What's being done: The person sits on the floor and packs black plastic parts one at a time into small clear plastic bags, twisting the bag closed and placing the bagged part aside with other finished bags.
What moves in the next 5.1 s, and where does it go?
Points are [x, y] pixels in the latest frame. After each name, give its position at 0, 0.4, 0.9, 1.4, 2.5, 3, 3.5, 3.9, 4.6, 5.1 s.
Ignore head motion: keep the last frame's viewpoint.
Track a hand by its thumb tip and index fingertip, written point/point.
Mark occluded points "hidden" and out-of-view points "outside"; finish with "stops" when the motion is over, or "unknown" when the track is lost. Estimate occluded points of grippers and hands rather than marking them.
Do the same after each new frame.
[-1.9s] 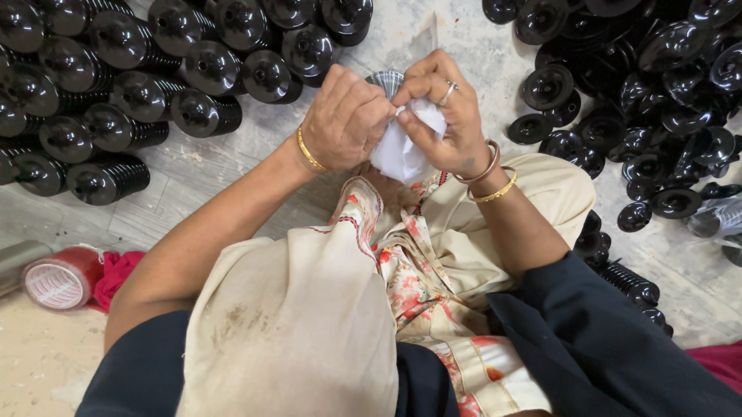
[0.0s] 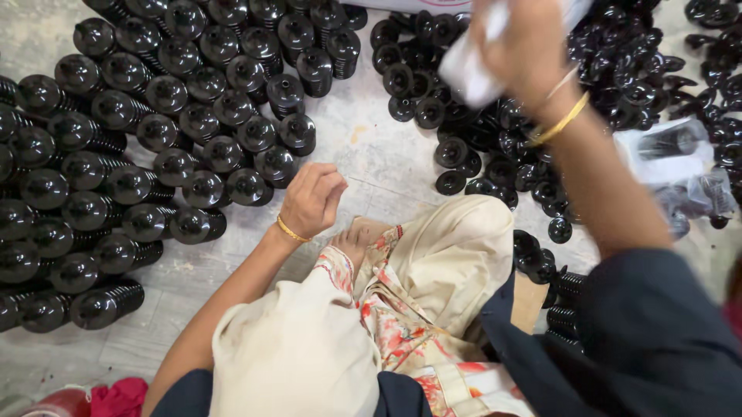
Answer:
bunch of clear plastic bags: [473, 64] [446, 187] [504, 183] [436, 193] [383, 218] [378, 221] [376, 220] [380, 226] stops
stack of black plastic discs: [298, 133] [298, 133] [298, 133] [297, 134] [342, 177] stops
left hand: [344, 185]/[340, 180] [375, 185]/[373, 180] [423, 138]/[425, 131] [310, 144]/[301, 115] [378, 202]/[370, 193] [368, 189]/[362, 188] [372, 191]/[360, 192] [378, 196]/[371, 196] [365, 191]/[362, 193] [375, 199]/[369, 193]
right hand: [473, 42]/[475, 34] [442, 159]/[447, 157] [524, 172]/[518, 165] [443, 161]/[446, 158] [387, 178]/[389, 181] [381, 186]/[388, 183] [381, 188]/[391, 183] [385, 181]/[387, 191] [379, 190]/[392, 172] [386, 184]/[387, 186]

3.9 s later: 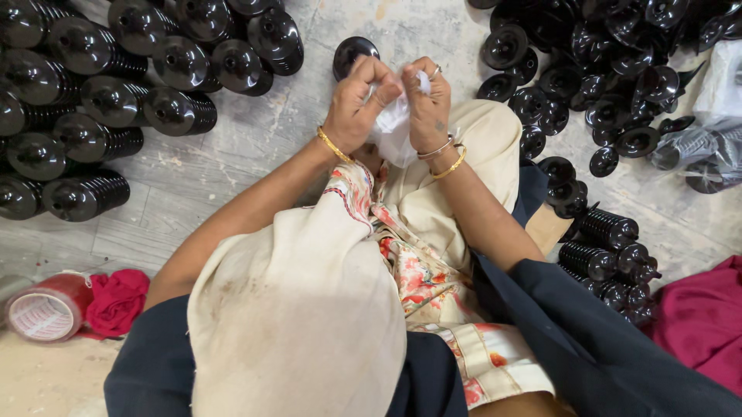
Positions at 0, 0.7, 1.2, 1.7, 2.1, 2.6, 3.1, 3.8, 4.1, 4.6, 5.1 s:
bunch of clear plastic bags: [395, 125] [397, 117] [398, 123] [404, 145] [423, 115] [439, 94] [433, 90] [619, 67] [601, 220] outside [624, 280]
stack of black plastic discs: [355, 57] [355, 57] [355, 57] [355, 57] [355, 57] [359, 73] [357, 101] [507, 208] [545, 300] outside outside
single clear plastic bag: hidden hidden hidden [374, 136] [374, 114] [365, 72] [366, 105] [484, 162] [511, 176] [581, 298] [572, 242]
left hand: [398, 87]/[389, 86] [382, 79]/[378, 82] [394, 90]/[388, 82] [359, 72]/[357, 88] [340, 80]/[332, 66] [335, 41]/[336, 41] [334, 53]/[340, 55] [477, 148]/[486, 123] [507, 156]/[509, 147] [585, 328]/[605, 309] [580, 228]/[591, 232]
right hand: [407, 69]/[408, 83] [400, 79]/[418, 57] [408, 73]/[409, 77] [406, 78]/[411, 93] [403, 71]/[419, 70] [376, 54]/[383, 54] [359, 50]/[362, 62] [512, 117]/[523, 107] [651, 203]/[637, 191] [605, 290]/[657, 295] [667, 247]/[670, 241]

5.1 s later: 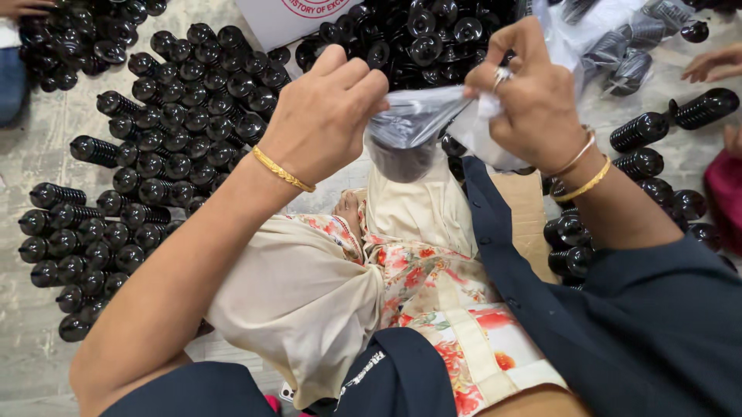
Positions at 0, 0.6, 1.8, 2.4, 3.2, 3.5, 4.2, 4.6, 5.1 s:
bunch of clear plastic bags: [487, 133] [488, 164] [460, 162] [450, 178] [446, 164] [445, 164] [441, 167] [462, 78] [474, 162]
stack of black plastic discs: [403, 139] [424, 169] [406, 144] [396, 134] [401, 135] [409, 139] [417, 137] [422, 112] [423, 154]
single clear plastic bag: [408, 125] [429, 165] [414, 137] [410, 126] [412, 127] [418, 134] [414, 136] [416, 115] [425, 151]
left hand: [379, 108]/[372, 103] [423, 162]/[436, 152] [413, 110]/[419, 94] [418, 80]/[403, 69] [423, 87]/[419, 68] [428, 106]/[424, 95] [417, 103]/[419, 99] [406, 105]/[421, 94] [411, 118]/[431, 104]
right hand: [488, 100]/[470, 94] [454, 90]/[455, 99] [436, 101]/[428, 94] [452, 93]/[465, 99] [450, 85]/[461, 91] [449, 88]/[458, 96] [431, 107]/[438, 108] [429, 124]/[430, 108] [455, 94]/[457, 81]

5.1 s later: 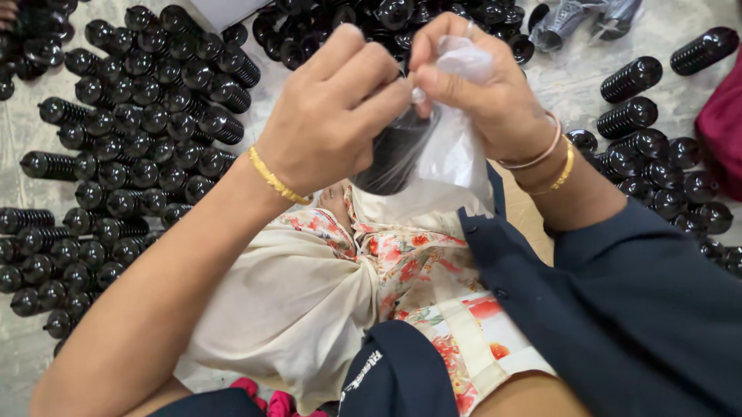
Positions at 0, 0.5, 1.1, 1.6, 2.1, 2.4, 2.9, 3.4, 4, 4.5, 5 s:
bunch of clear plastic bags: [450, 151] [473, 36] [458, 150] [467, 138] [477, 121] [481, 125] [440, 174] [424, 172] [432, 157] [438, 158] [442, 149]
stack of black plastic discs: [392, 156] [414, 92] [406, 120] [410, 134] [415, 100] [399, 93] [378, 164] [373, 147] [385, 119] [392, 139] [401, 130]
single clear plastic bag: [397, 145] [417, 89] [408, 110] [412, 119] [418, 88] [408, 79] [384, 153] [378, 137] [387, 111] [394, 132] [402, 125]
left hand: [377, 110]/[395, 95] [393, 107]/[403, 94] [388, 108]/[397, 93] [397, 88]/[389, 80] [382, 70]/[387, 71] [353, 72]/[368, 71] [372, 121]/[402, 101] [376, 104]/[382, 98] [382, 82]/[385, 61] [390, 101]/[396, 95] [406, 91]/[416, 82]
right hand: [422, 78]/[423, 61] [430, 83]/[441, 69] [435, 101]/[437, 74] [458, 57]/[455, 60] [468, 41]/[476, 38] [470, 23]/[468, 37] [405, 92]/[400, 95] [393, 103]/[394, 99] [405, 95]/[423, 104] [412, 96]/[426, 102] [420, 99]/[437, 91]

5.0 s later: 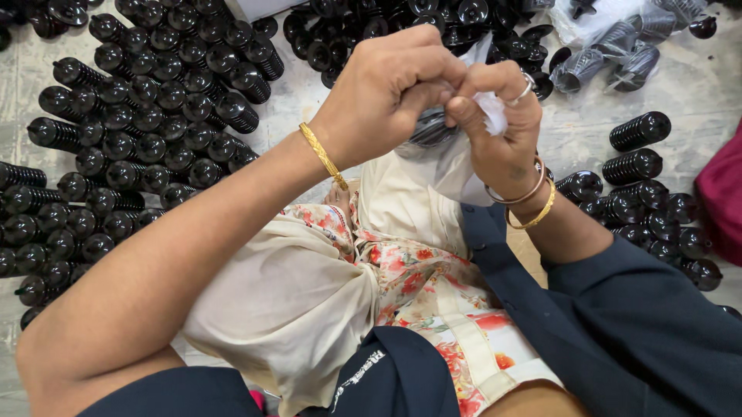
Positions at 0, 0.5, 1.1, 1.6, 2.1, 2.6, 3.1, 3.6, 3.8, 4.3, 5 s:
bunch of clear plastic bags: [464, 156] [483, 159] [473, 148] [472, 164] [471, 150] [421, 23] [369, 70] [346, 50] [325, 48] [351, 90] [392, 135]
stack of black plastic discs: [427, 131] [428, 153] [436, 121] [419, 152] [411, 146] [379, 99] [326, 65] [330, 104] [320, 101] [321, 87] [332, 113]
single clear plastic bag: [429, 126] [431, 142] [438, 118] [421, 143] [414, 137] [380, 99] [326, 62] [330, 99] [320, 97] [322, 86] [332, 110]
left hand: [439, 92]/[452, 83] [434, 103]/[441, 104] [441, 109]/[436, 101] [427, 107]/[438, 99] [407, 107]/[436, 83] [376, 84]/[380, 72] [333, 95]/[328, 76] [324, 90]/[312, 79] [319, 88]/[309, 77] [320, 96]/[310, 84] [348, 130]/[346, 116]
right hand: [450, 103]/[467, 98] [467, 93]/[474, 68] [451, 115]/[481, 102] [454, 128]/[465, 93] [454, 107]/[450, 91] [407, 84]/[409, 79] [353, 74]/[351, 53] [345, 81]/[349, 75] [331, 78]/[340, 71] [332, 78]/[348, 79] [363, 97]/[358, 95]

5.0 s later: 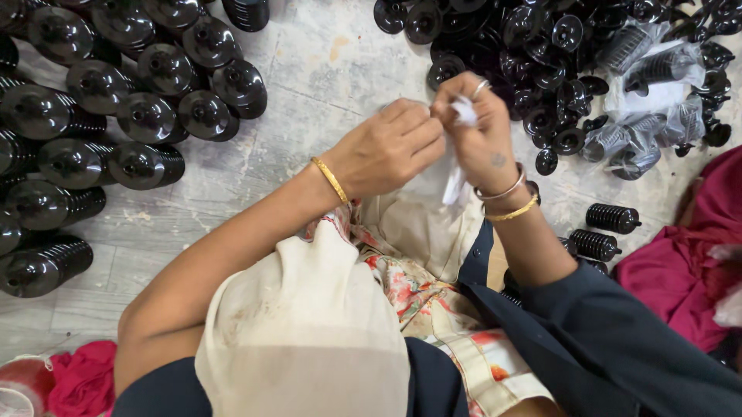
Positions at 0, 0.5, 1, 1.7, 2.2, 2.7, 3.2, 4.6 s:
bunch of clear plastic bags: [458, 174] [440, 175] [459, 166] [478, 98] [463, 143] [458, 155] [452, 143] [457, 139]
stack of black plastic discs: [421, 128] [411, 143] [413, 155] [420, 136] [413, 126] [425, 138] [415, 150] [414, 155]
single clear plastic bag: [423, 125] [413, 138] [415, 151] [422, 132] [416, 126] [427, 134] [418, 144] [415, 148]
left hand: [419, 150]/[429, 136] [420, 113]/[423, 107] [414, 125]/[428, 118] [414, 122]/[414, 109] [418, 127]/[413, 116] [423, 135]/[417, 125] [418, 130]/[411, 115] [414, 133]/[408, 123]
right hand: [445, 109]/[443, 106] [430, 109]/[438, 109] [436, 128]/[452, 78] [440, 122]/[459, 96] [422, 134]/[434, 121] [444, 120]/[448, 115] [421, 135]/[427, 124] [424, 132]/[426, 122]

